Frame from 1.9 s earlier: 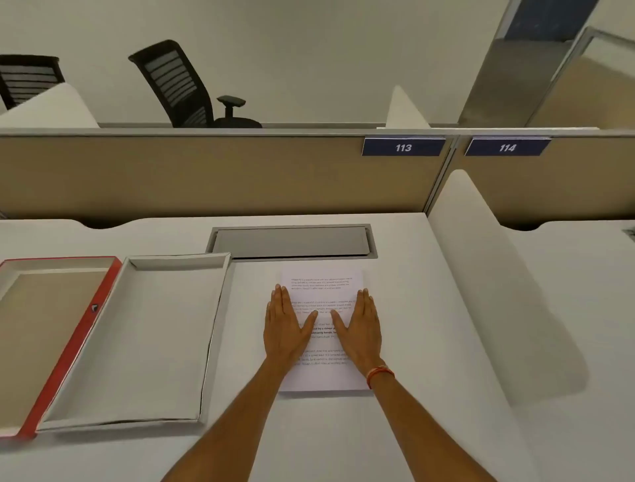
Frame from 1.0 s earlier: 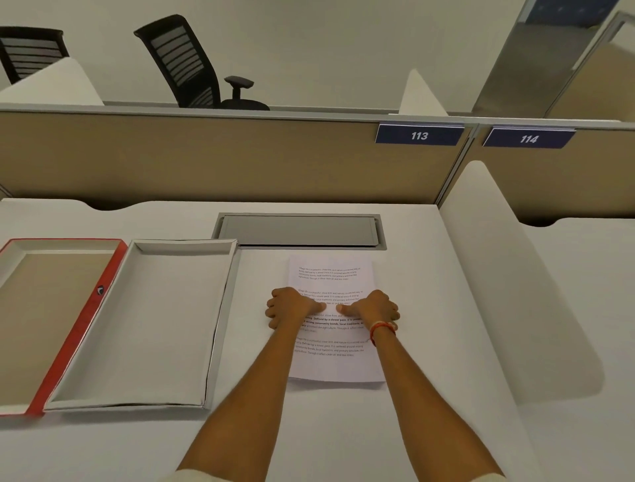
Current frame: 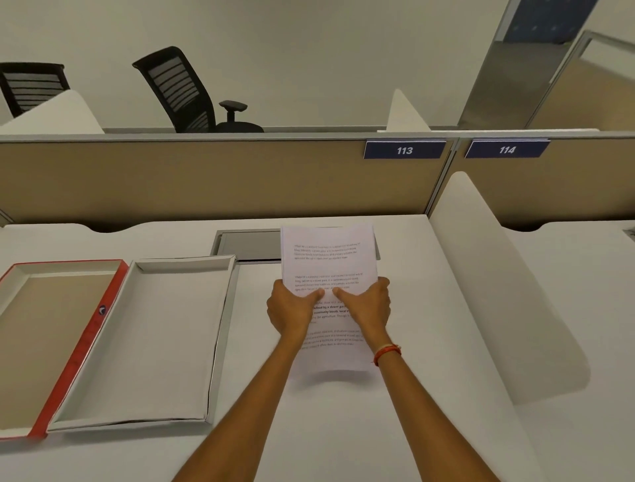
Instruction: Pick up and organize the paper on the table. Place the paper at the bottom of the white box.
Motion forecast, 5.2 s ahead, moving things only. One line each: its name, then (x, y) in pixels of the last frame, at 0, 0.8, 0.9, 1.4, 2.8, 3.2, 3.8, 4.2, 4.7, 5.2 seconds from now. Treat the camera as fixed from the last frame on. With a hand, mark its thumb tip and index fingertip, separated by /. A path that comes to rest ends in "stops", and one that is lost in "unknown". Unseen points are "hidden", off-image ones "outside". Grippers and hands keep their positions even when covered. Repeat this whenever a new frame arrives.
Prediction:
stack of printed white paper: (330, 301) (339, 299) (339, 300) (339, 303) (310, 312) (259, 318) (151, 323) (133, 327) (145, 327) (149, 330)
left hand: (321, 286)/(293, 285) (324, 297)/(297, 286) (325, 300)/(296, 286) (327, 304)/(288, 280) (297, 298)/(276, 284) (247, 307)/(229, 293) (148, 312)/(132, 299) (127, 323)/(119, 305) (136, 325)/(127, 309) (140, 328)/(130, 312)
right hand: (333, 288)/(369, 281) (349, 302)/(385, 292) (349, 303)/(386, 292) (348, 305)/(387, 283) (320, 301)/(343, 289) (271, 309)/(300, 297) (175, 313)/(206, 302) (161, 318)/(184, 308) (173, 322)/(196, 312) (179, 326)/(202, 316)

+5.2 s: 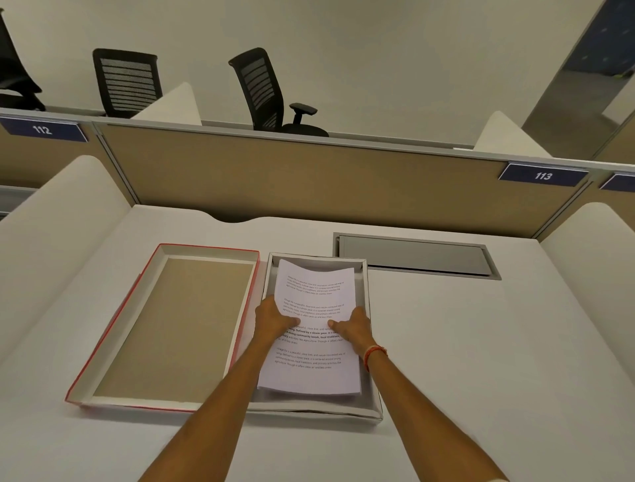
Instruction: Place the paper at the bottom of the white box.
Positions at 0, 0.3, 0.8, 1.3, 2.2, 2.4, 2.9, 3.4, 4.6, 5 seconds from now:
left hand: (301, 321)/(286, 304) (301, 321)/(285, 303) (301, 323)/(280, 302) (302, 324)/(279, 302) (303, 331)/(277, 312) (305, 331)/(277, 312) (303, 328)/(283, 306) (317, 354)/(310, 355) (313, 355)/(312, 361) (310, 355)/(309, 359)
right hand: (329, 323)/(345, 316) (330, 325)/(347, 319) (326, 327)/(347, 318) (337, 336)/(350, 315) (335, 338)/(348, 322) (334, 338)/(349, 321) (334, 331)/(350, 316) (332, 283)/(340, 262) (317, 267)/(315, 275) (319, 268)/(314, 274)

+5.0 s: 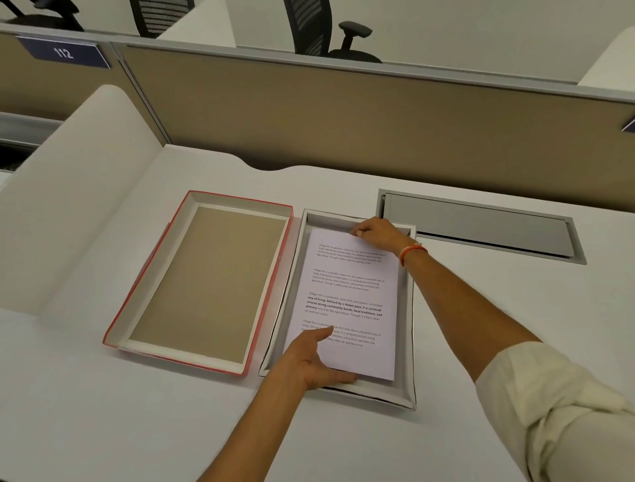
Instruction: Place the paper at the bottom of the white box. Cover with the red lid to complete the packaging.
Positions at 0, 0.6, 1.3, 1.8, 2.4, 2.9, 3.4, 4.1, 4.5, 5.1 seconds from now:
red box lid: (209, 280) (209, 280) (209, 280) (207, 284) (211, 282) (196, 274) (189, 275) (211, 270) (241, 264) (338, 297)
left hand: (342, 333)/(340, 336) (341, 335)/(345, 340) (236, 278)/(233, 263) (170, 278)/(158, 256) (145, 288)/(137, 272) (109, 270)/(116, 250) (134, 251)/(128, 242) (129, 235)/(123, 214) (211, 273)/(235, 288) (277, 278)/(274, 256)
right hand: (359, 232)/(352, 238) (365, 231)/(358, 230) (299, 273)/(303, 253) (248, 299)/(264, 270) (257, 312)/(257, 288) (243, 296)/(259, 272) (153, 220)/(155, 234) (199, 217)/(211, 210) (267, 219)/(259, 218) (415, 272)/(409, 277)

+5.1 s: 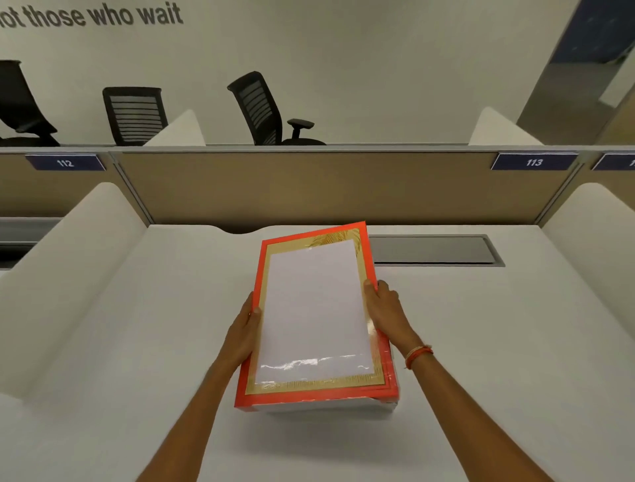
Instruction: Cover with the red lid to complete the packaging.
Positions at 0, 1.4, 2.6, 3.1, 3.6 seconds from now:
red box lid: (315, 314) (326, 322) stops
left hand: (262, 304)/(258, 291) (277, 311)/(265, 297) (307, 318)/(293, 294) stops
right hand: (368, 280)/(367, 288) (374, 300)/(378, 304) (346, 314)/(361, 292) stops

